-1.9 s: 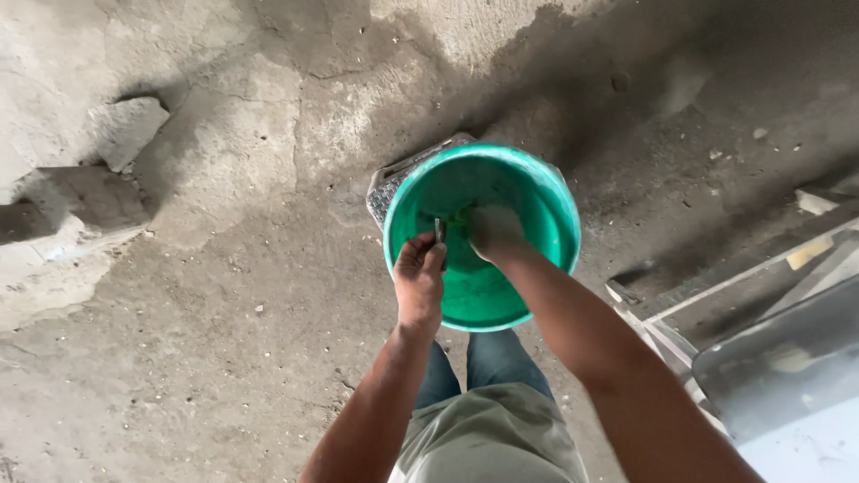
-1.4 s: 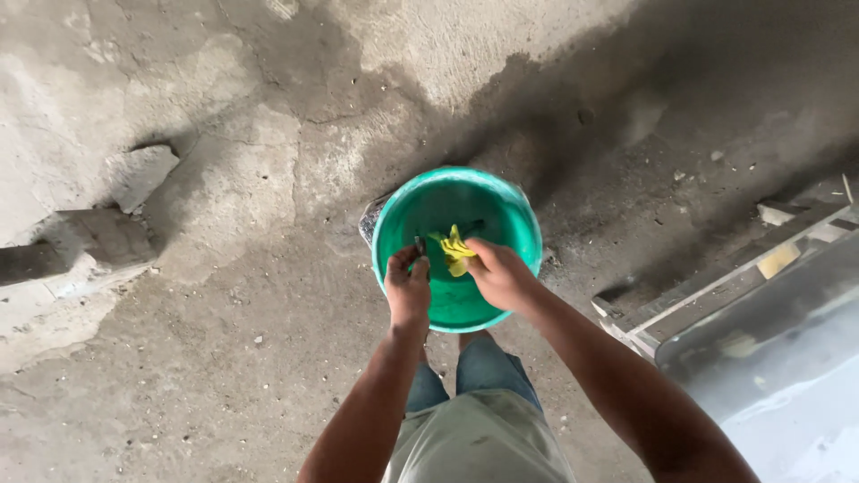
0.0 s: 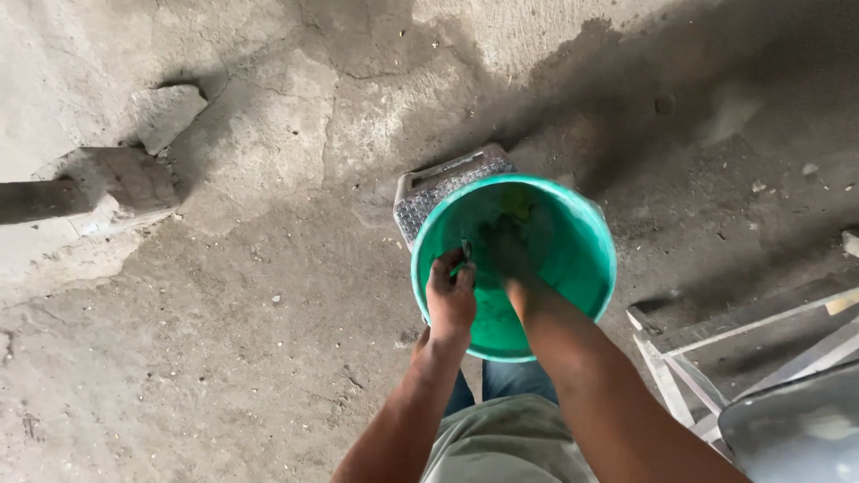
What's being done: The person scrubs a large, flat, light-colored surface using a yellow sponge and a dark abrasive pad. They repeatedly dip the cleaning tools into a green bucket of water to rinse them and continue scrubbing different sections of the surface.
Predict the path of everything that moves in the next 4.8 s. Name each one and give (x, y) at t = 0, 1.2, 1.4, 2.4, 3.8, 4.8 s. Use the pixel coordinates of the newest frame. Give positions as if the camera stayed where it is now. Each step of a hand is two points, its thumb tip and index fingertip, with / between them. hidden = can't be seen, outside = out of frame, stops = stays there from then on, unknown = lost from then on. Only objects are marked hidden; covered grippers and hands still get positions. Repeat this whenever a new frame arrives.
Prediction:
small dark sanding block: (466, 252) (445, 254) (444, 266) (524, 249) (782, 461) (778, 429)
yellow and dark gray rag: (514, 208) (478, 245) (479, 218) (553, 239) (857, 480) outside
left hand: (468, 266)/(462, 254) (457, 256)/(450, 245) (455, 264)/(447, 257) (537, 248)/(545, 234) (774, 470)/(793, 455) (762, 434)/(779, 432)
right hand: (479, 234)/(475, 221) (502, 210)/(497, 216) (487, 224)/(494, 205) (592, 249)/(585, 233) (833, 479)/outside (851, 400)/outside

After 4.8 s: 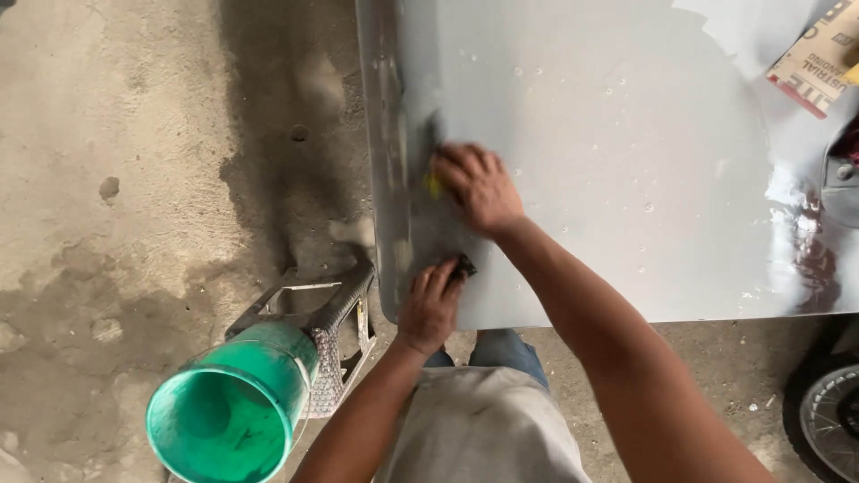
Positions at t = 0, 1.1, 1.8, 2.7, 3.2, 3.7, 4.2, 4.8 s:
small dark sanding block: (459, 271) (489, 131) (461, 292) (612, 292) (570, 297) (543, 298) (453, 301) (422, 278)
yellow and dark gray rag: (438, 174) (584, 184) (532, 252) (654, 245) (651, 243) (657, 243) (657, 240) (638, 234)
left hand: (455, 292)/(461, 272) (482, 157)/(495, 138) (470, 310)/(466, 288) (597, 311)/(611, 291) (574, 303)/(569, 297) (553, 302)/(545, 291) (471, 302)/(468, 294) (445, 297)/(437, 279)
right hand: (456, 184)/(455, 147) (568, 205)/(584, 176) (540, 270)/(545, 243) (649, 268)/(661, 242) (648, 265)/(656, 240) (653, 263)/(661, 240) (652, 261)/(659, 237) (626, 254)/(639, 230)

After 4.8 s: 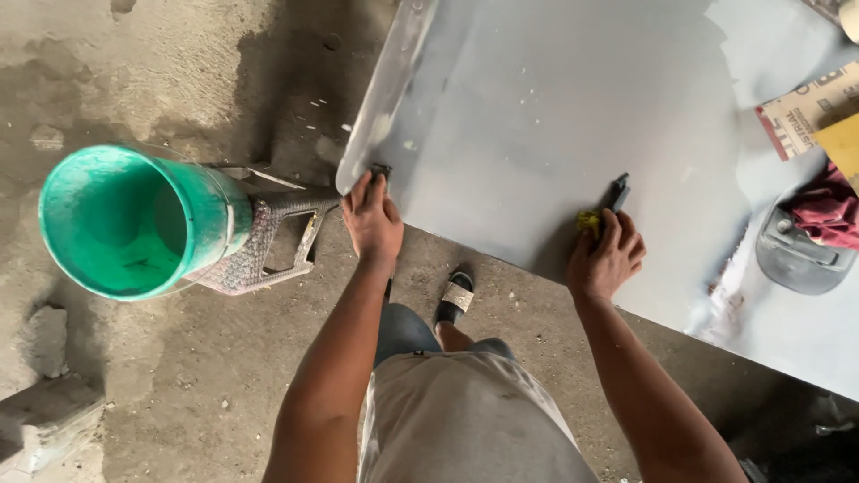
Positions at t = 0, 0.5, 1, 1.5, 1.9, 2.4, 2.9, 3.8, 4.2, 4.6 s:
small dark sanding block: (378, 176) (401, 118) (420, 110) (365, 155) (386, 45) (400, 9) (401, 21) (360, 145) (410, 8) (399, 69)
yellow and dark gray rag: (600, 215) (473, 148) (476, 139) (464, 101) (449, 63) stops
left hand: (394, 205)/(392, 183) (391, 149)/(401, 128) (407, 126)/(419, 117) (367, 194)/(363, 153) (388, 99)/(384, 52) (404, 73)/(397, 28) (402, 83)/(395, 35) (355, 184)/(359, 142) (414, 69)/(406, 25) (399, 123)/(397, 75)
right hand: (582, 232)/(602, 211) (463, 172)/(476, 142) (459, 158)/(476, 131) (454, 127)/(467, 97) (438, 83)/(451, 53) (443, 89)/(456, 58) stops

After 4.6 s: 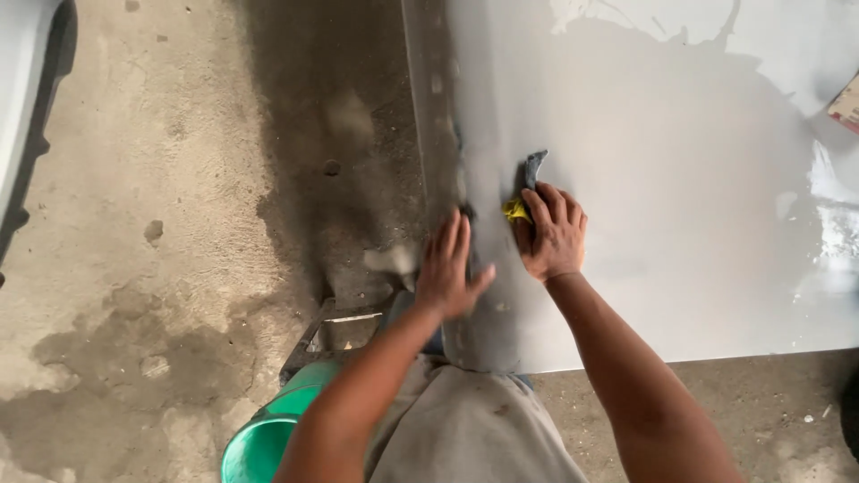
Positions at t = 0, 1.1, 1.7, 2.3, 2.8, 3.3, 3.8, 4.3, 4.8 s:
small dark sanding block: (464, 215) (514, 198) (504, 84) outside outside (454, 165) (452, 158) (472, 92) outside
yellow and dark gray rag: (525, 199) (564, 218) (544, 123) (540, 15) (500, 112) (517, 193) (523, 196) (526, 201) (524, 192)
left hand: (492, 270)/(462, 218) (493, 237)/(514, 188) (500, 139)/(500, 86) (449, 41)/outside outside (413, 179)/(451, 148) (423, 196)/(450, 151) (448, 153)/(466, 96) (468, 13)/outside
right hand: (520, 223)/(527, 193) (542, 233)/(572, 216) (521, 137)/(549, 116) (511, 14)/(547, 10) (480, 119)/(509, 110) (504, 187)/(525, 195) (506, 192)/(529, 198) (509, 195)/(532, 199) (506, 187)/(530, 189)

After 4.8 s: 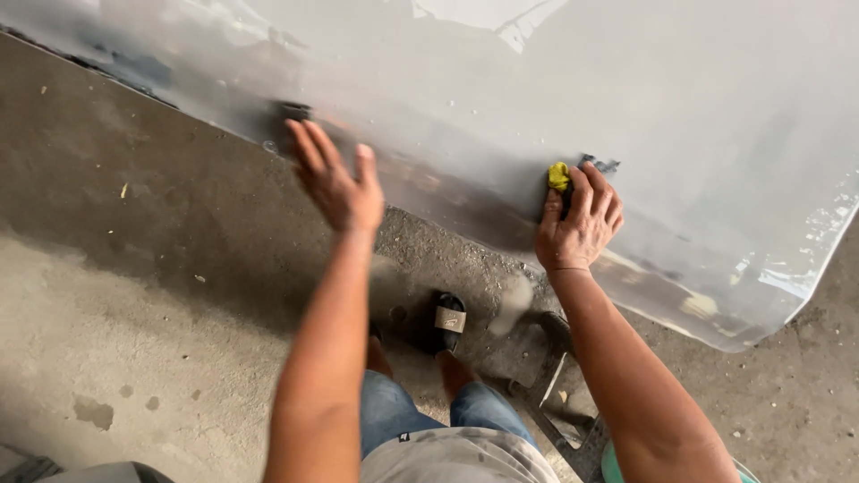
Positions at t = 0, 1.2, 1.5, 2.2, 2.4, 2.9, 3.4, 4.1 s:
small dark sanding block: (294, 114) (188, 9) (379, 105) (297, 7) outside outside outside outside
yellow and dark gray rag: (570, 176) (404, 26) (405, 21) (466, 49) (488, 70) (491, 74) (502, 73) (614, 102)
left hand: (366, 148)/(318, 121) (263, 52)/(218, 21) (384, 156)/(368, 101) (328, 66)/(300, 18) (318, 27)/outside (303, 1)/outside outside (475, 36)/outside
right hand: (553, 192)/(571, 168) (391, 34)/(407, 22) (395, 31)/(408, 16) (459, 67)/(466, 47) (485, 80)/(494, 63) (490, 84)/(497, 67) (497, 85)/(507, 68) (612, 105)/(623, 97)

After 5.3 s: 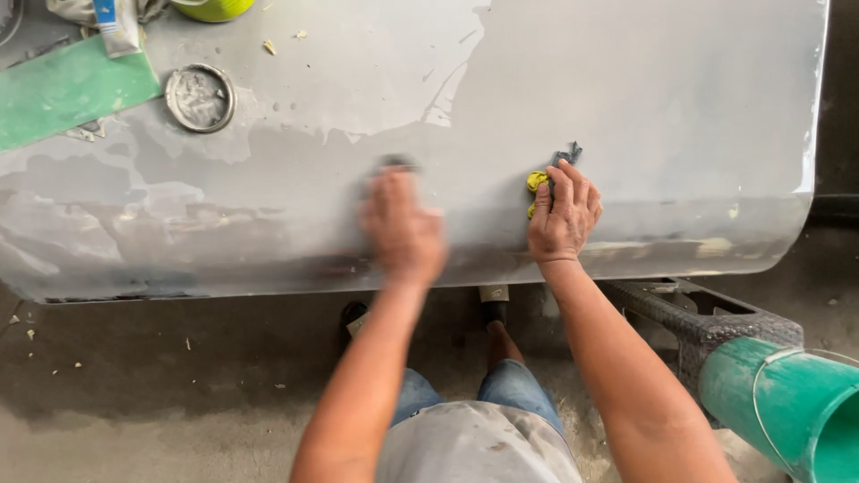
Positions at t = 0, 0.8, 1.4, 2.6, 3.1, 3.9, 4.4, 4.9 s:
small dark sanding block: (396, 166) (385, 186) (213, 233) (498, 475) outside (672, 376) (661, 350) (733, 344)
yellow and dark gray rag: (548, 178) (550, 128) (265, 232) (519, 466) outside (711, 394) (686, 336) (686, 336)
left hand: (428, 213)/(397, 173) (400, 228)/(387, 193) (233, 255)/(218, 233) outside/(515, 463) outside (667, 386)/(669, 371) (657, 361)/(657, 345) (721, 349)/(723, 332)
right hand: (545, 184)/(550, 170) (542, 132)/(560, 116) (269, 252)/(255, 232) (524, 462)/(525, 446) outside/(629, 478) (735, 387)/(732, 385) (679, 359)/(676, 355) (647, 343)/(651, 339)

